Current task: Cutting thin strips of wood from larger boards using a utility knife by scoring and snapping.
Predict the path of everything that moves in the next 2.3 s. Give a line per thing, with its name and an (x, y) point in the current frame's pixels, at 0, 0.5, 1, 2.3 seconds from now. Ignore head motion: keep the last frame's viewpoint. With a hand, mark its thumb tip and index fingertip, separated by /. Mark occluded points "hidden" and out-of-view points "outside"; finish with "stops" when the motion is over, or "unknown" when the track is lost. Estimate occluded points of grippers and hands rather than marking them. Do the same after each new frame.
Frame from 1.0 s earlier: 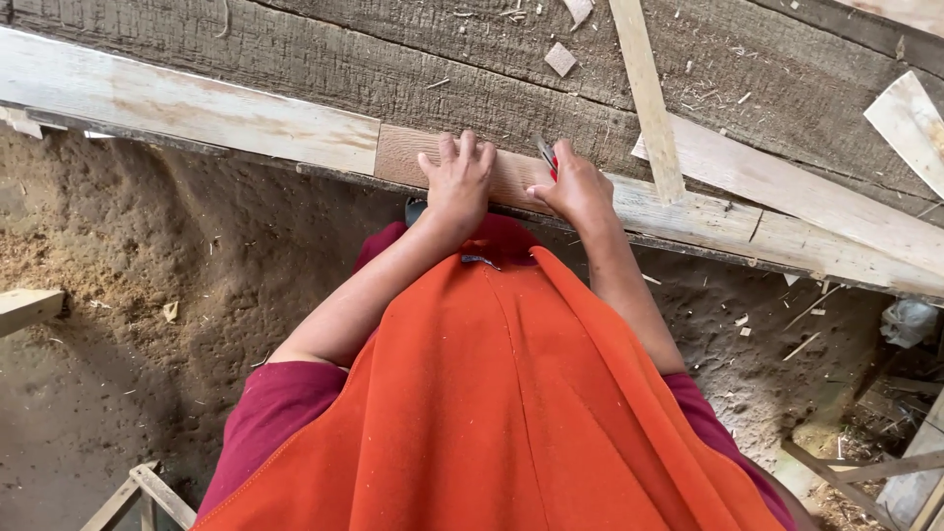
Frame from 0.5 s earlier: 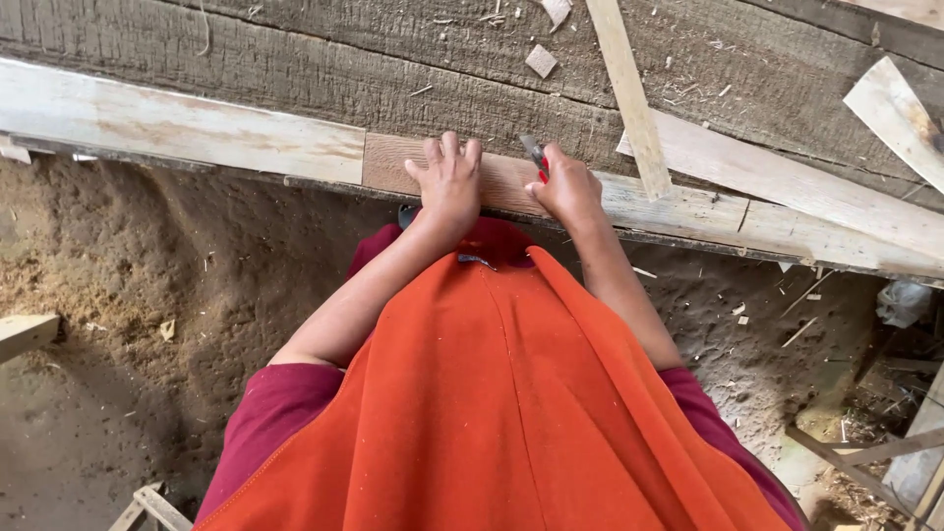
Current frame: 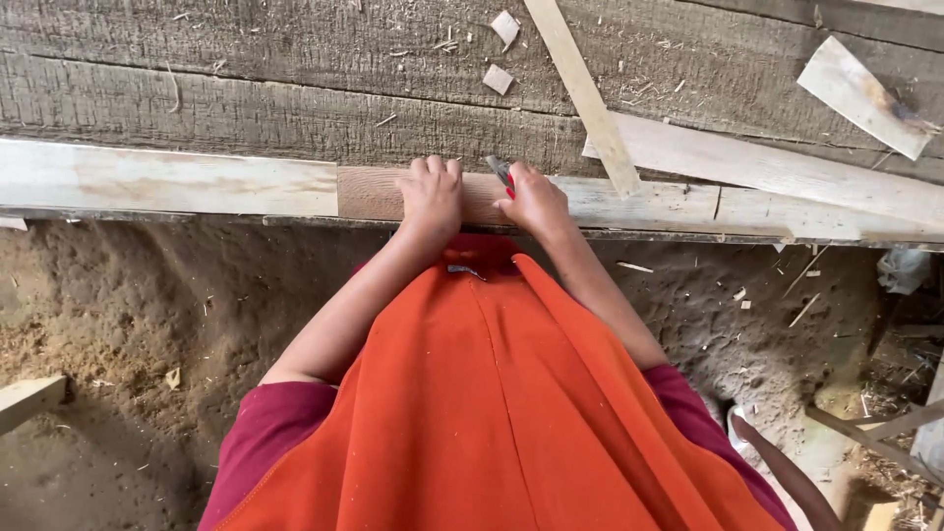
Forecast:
red utility knife: (504, 177) (570, 147) (582, 128) (574, 155)
narrow yellowish wood strip: (578, 86) (578, 86) (546, 87) (507, 92)
long tapered pale pink wood board: (767, 170) (767, 170) (767, 170) (729, 209)
left hand: (445, 186)/(448, 180) (463, 183)/(467, 175) (495, 182)/(492, 170) (542, 183)/(528, 160)
right hand: (498, 206)/(512, 186) (565, 159)/(569, 152) (562, 149)/(583, 134) (570, 166)/(574, 142)

